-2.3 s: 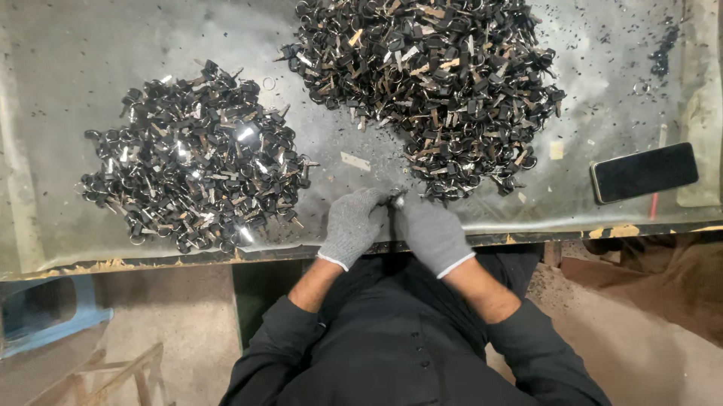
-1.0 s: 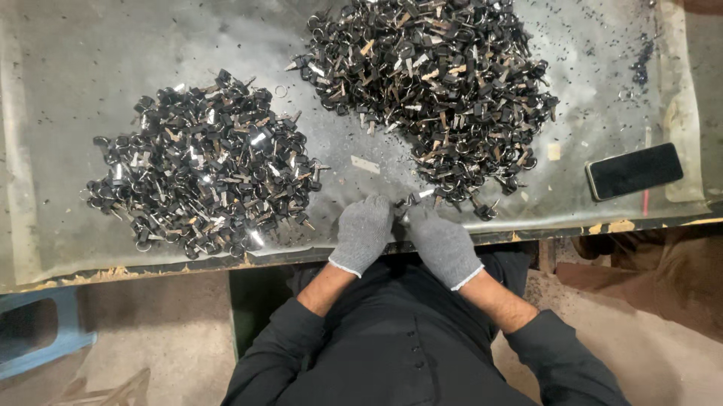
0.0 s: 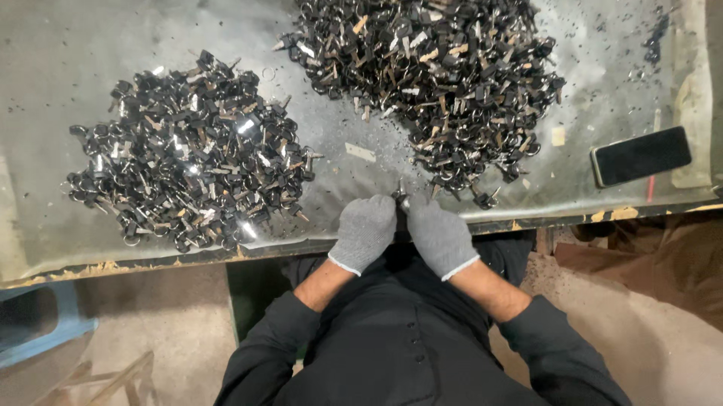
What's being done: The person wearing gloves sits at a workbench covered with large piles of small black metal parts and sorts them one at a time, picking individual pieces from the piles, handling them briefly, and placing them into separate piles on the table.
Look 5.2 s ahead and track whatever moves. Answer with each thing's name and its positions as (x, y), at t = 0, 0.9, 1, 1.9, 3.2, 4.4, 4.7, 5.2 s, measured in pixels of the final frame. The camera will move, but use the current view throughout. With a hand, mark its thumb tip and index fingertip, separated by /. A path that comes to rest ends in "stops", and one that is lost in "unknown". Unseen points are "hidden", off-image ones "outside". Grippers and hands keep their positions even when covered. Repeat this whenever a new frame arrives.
black-headed keys on a ring: (400, 197) (392, 183) (390, 191) (403, 187) (386, 179) (396, 189) stops
left hand: (390, 212)/(386, 212) (387, 201)/(380, 202) (386, 205)/(384, 206) (384, 213)/(392, 202) (390, 197)/(379, 171) (387, 201)/(388, 194) stops
right hand: (415, 209)/(421, 206) (408, 208)/(412, 201) (408, 205)/(412, 199) (417, 208)/(420, 171) (409, 213)/(422, 201) (410, 201)/(414, 198) (419, 204)/(422, 204) (405, 210)/(413, 193)

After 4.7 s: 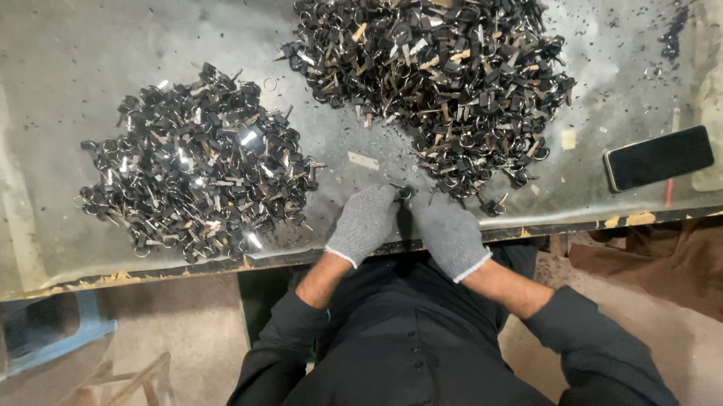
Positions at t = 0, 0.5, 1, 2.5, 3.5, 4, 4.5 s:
black-headed keys on a ring: (403, 193) (403, 196) (404, 192) (403, 190) (397, 189) (404, 191) (318, 201)
small metal trimming blade: (411, 198) (407, 201) (409, 202) (406, 205) (402, 193) (409, 198) (417, 215)
left hand: (393, 206)/(395, 195) (390, 207)/(394, 195) (390, 209)/(396, 196) (388, 212)/(388, 202) (390, 205)/(388, 203) (392, 208)/(386, 207) (394, 178)/(389, 175)
right hand: (425, 207)/(429, 206) (412, 213)/(419, 195) (417, 205)/(423, 188) (410, 216)/(415, 189) (410, 200)/(416, 192) (413, 206)/(421, 198) (420, 228)/(429, 203)

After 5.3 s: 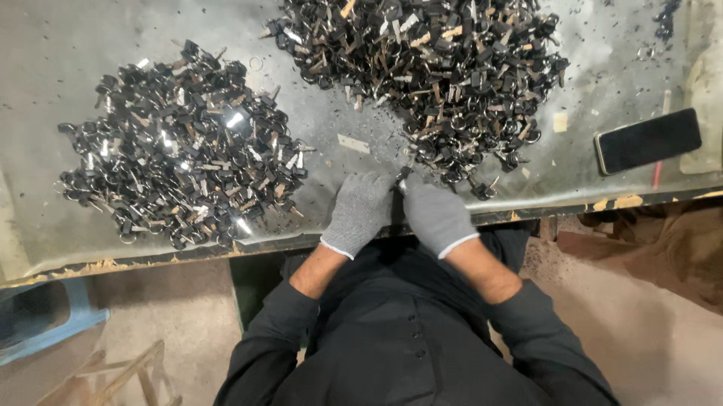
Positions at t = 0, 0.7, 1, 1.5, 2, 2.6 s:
small metal trimming blade: (403, 185) (402, 183) (405, 182) (408, 176) (400, 194) (428, 181)
left hand: (388, 195)/(391, 181) (385, 189)/(387, 174) (383, 190)/(375, 159) (385, 193)/(386, 175) (389, 199)/(385, 199) (396, 179)/(394, 165)

